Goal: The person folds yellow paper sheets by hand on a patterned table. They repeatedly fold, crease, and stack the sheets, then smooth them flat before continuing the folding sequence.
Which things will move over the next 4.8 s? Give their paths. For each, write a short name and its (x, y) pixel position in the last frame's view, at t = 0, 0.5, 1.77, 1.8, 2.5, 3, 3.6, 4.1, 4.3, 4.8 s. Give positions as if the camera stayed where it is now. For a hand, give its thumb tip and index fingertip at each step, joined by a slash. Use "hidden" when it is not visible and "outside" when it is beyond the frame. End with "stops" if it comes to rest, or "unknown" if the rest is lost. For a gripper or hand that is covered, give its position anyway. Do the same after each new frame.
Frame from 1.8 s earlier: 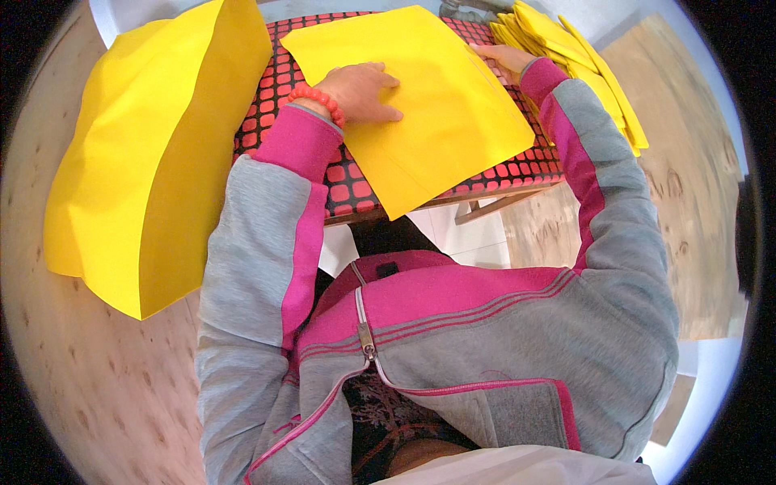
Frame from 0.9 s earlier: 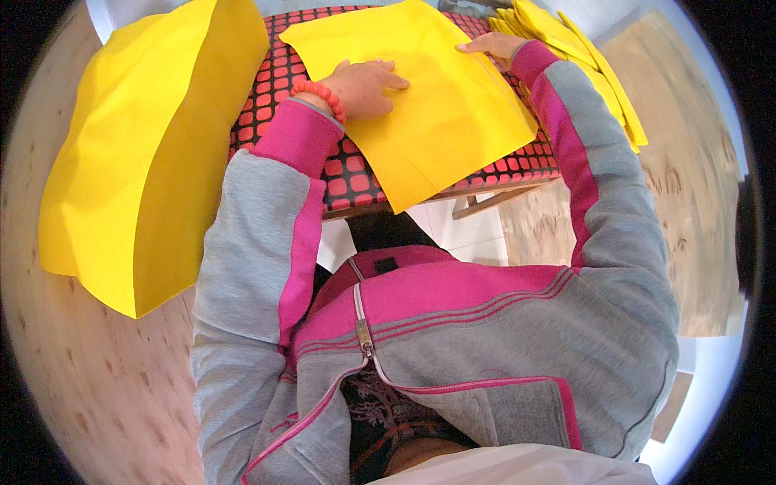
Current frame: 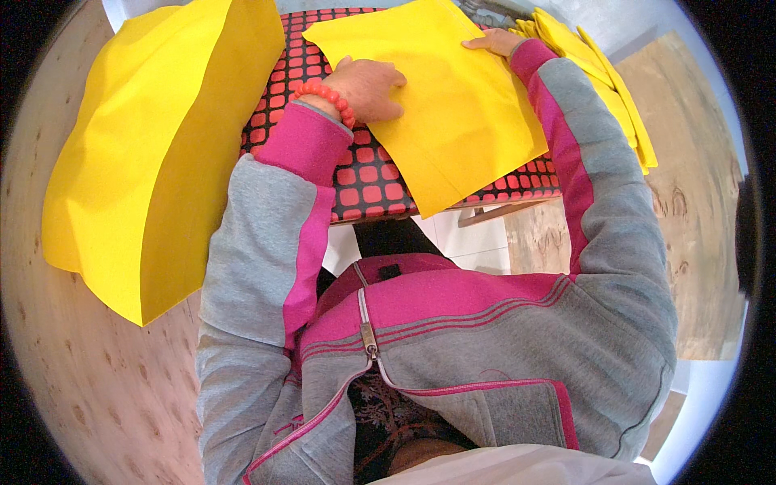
yellow paper sheet: (433, 97) (441, 94) (524, 206) (526, 209) (535, 194) (520, 166) (503, 122) (506, 109) (503, 108) (488, 106)
left hand: (392, 108)/(396, 84) (388, 100)/(381, 74) (520, 260)/(509, 253) (515, 262)/(504, 256) (494, 251)/(487, 243) (433, 238)/(452, 209) (418, 130)/(413, 118) (417, 111)/(406, 106) (412, 108)/(403, 95) (391, 110)/(386, 80)
right hand: (461, 42)/(458, 44) (475, 53)/(470, 55) (554, 211)/(545, 197) (556, 217)/(546, 205) (546, 240)/(550, 210) (572, 200)/(567, 187) (571, 138)/(561, 128) (561, 120)/(563, 117) (559, 118)/(562, 109) (553, 114)/(556, 104)

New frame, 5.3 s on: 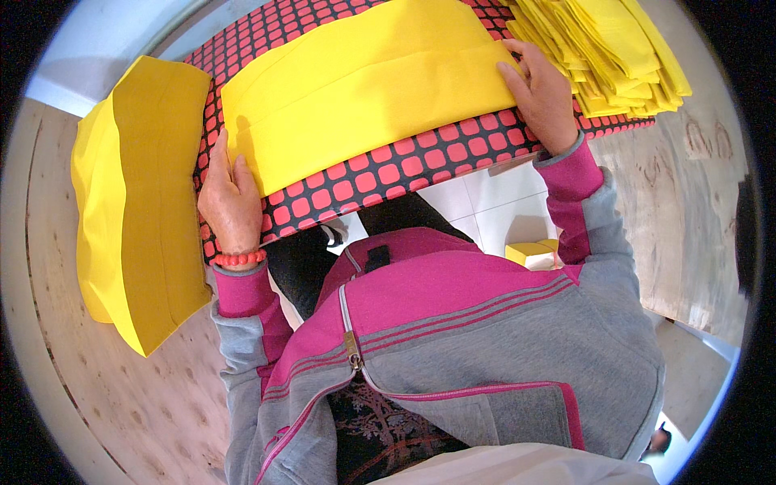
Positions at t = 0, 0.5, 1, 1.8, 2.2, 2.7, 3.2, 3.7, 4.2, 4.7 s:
yellow paper sheet: (370, 82) (348, 90) (309, 105) (331, 102) (349, 97) (343, 120) (324, 123) (351, 107) (371, 66) (371, 83)
left hand: (238, 159)/(224, 134) (231, 167)/(216, 142) (371, 187)/(355, 129) (384, 181)/(369, 124) (352, 189)/(327, 129) (278, 203)/(234, 167) (323, 233)/(285, 178) (362, 214)/(340, 154) (293, 191)/(280, 144) (249, 197)/(259, 170)
right hand: (502, 64)/(507, 44) (485, 62)/(489, 39) (474, 72)/(479, 50) (350, 190)/(340, 136) (404, 177)/(419, 112) (472, 154)/(506, 107) (429, 178)/(433, 125) (393, 192)/(397, 142) (494, 137)/(528, 86) (499, 132)/(490, 104)

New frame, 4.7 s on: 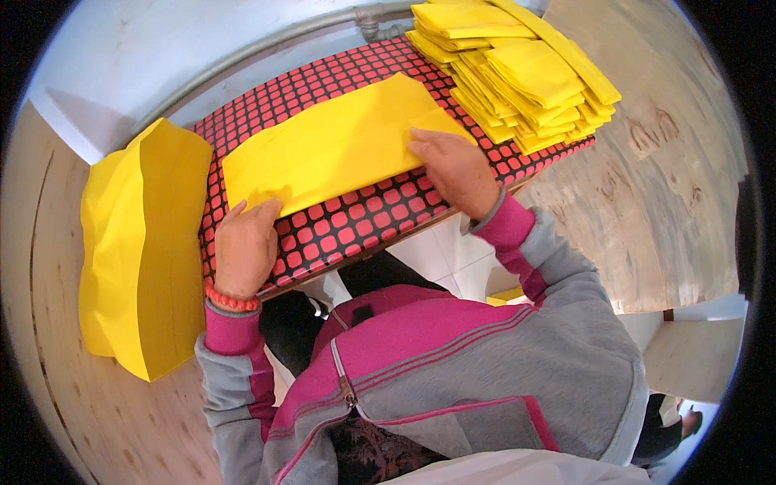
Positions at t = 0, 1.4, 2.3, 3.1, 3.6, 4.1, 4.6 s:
yellow paper sheet: (343, 143) (391, 336) (313, 219) (319, 209) (318, 180) (314, 161) (317, 153)
left hand: (266, 222)/(274, 203) (337, 372)/(353, 339) (296, 245)/(282, 210) (259, 273)/(259, 257) (233, 231)/(230, 219) (231, 208)/(229, 202) (232, 203)/(219, 190)
right hand: (427, 162)/(417, 145) (432, 286)/(424, 257) (335, 240)/(330, 237) (430, 192)/(410, 177) (412, 140)/(404, 130) (401, 114)/(402, 108) (393, 110)/(393, 94)

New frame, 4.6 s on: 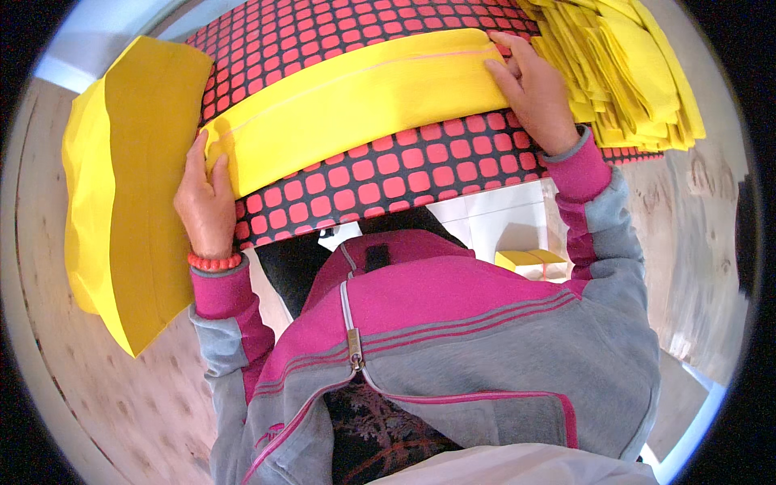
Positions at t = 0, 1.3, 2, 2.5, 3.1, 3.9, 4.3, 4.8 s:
yellow paper sheet: (358, 97) (361, 103) (387, 110) (384, 114) (279, 161) (263, 163) (312, 156) (363, 125)
left hand: (219, 154)/(204, 133) (373, 132)/(356, 81) (394, 132)/(378, 84) (396, 143)/(377, 88) (272, 219)/(248, 205) (369, 152)/(341, 111) (295, 168)/(250, 119) (301, 177)/(257, 125)
right hand: (491, 64)/(496, 40) (489, 76)/(492, 52) (448, 153)/(464, 122) (471, 150)/(478, 118) (352, 148)/(343, 97) (355, 180)/(343, 115) (365, 175)/(361, 107) (267, 173)/(278, 132)

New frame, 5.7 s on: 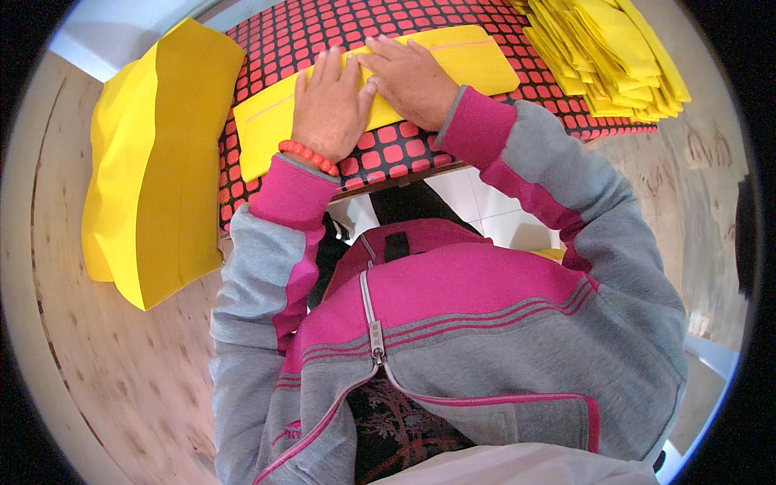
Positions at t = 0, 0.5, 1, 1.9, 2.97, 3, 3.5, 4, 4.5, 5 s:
yellow paper sheet: (373, 97) (374, 87) (368, 119) (375, 293) (326, 123) (326, 115) (324, 121) (328, 115) (298, 69) (322, 68)
left hand: (375, 89)/(355, 56) (286, 119)/(257, 92) (402, 262)/(422, 251) (360, 321)/(368, 287) (291, 137)/(308, 112) (287, 136)/(308, 113) (293, 185)/(285, 168) (348, 163)/(321, 110) (326, 131)/(299, 81) unknown
right hand: (373, 79)/(365, 56) (472, 59)/(468, 35) (473, 66)/(484, 56) (324, 220)/(309, 217) (316, 13)/(297, 23) (318, 15)/(301, 28) (405, 41)/(401, 51) (299, 103)/(274, 83) (290, 60)/(268, 39) (291, 11)/(279, 1)

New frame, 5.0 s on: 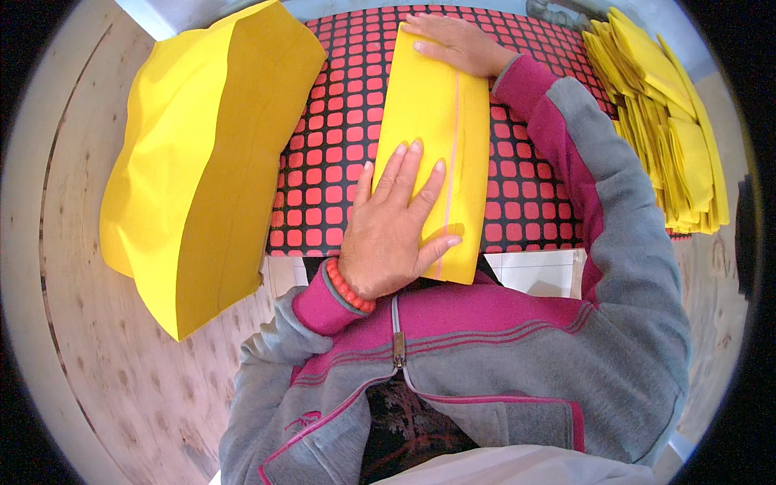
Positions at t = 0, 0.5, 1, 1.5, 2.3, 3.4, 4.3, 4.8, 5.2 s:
yellow paper sheet: (436, 127) (430, 181) (441, 246) (447, 249) (429, 212) (427, 227) (462, 226) (470, 198) (465, 194)
right hand: (422, 49)/(407, 27) (450, 49)/(452, 28) (512, 225)/(497, 197) (490, 363)/(486, 350) (421, 131)/(401, 105) (412, 130)/(394, 110) unknown

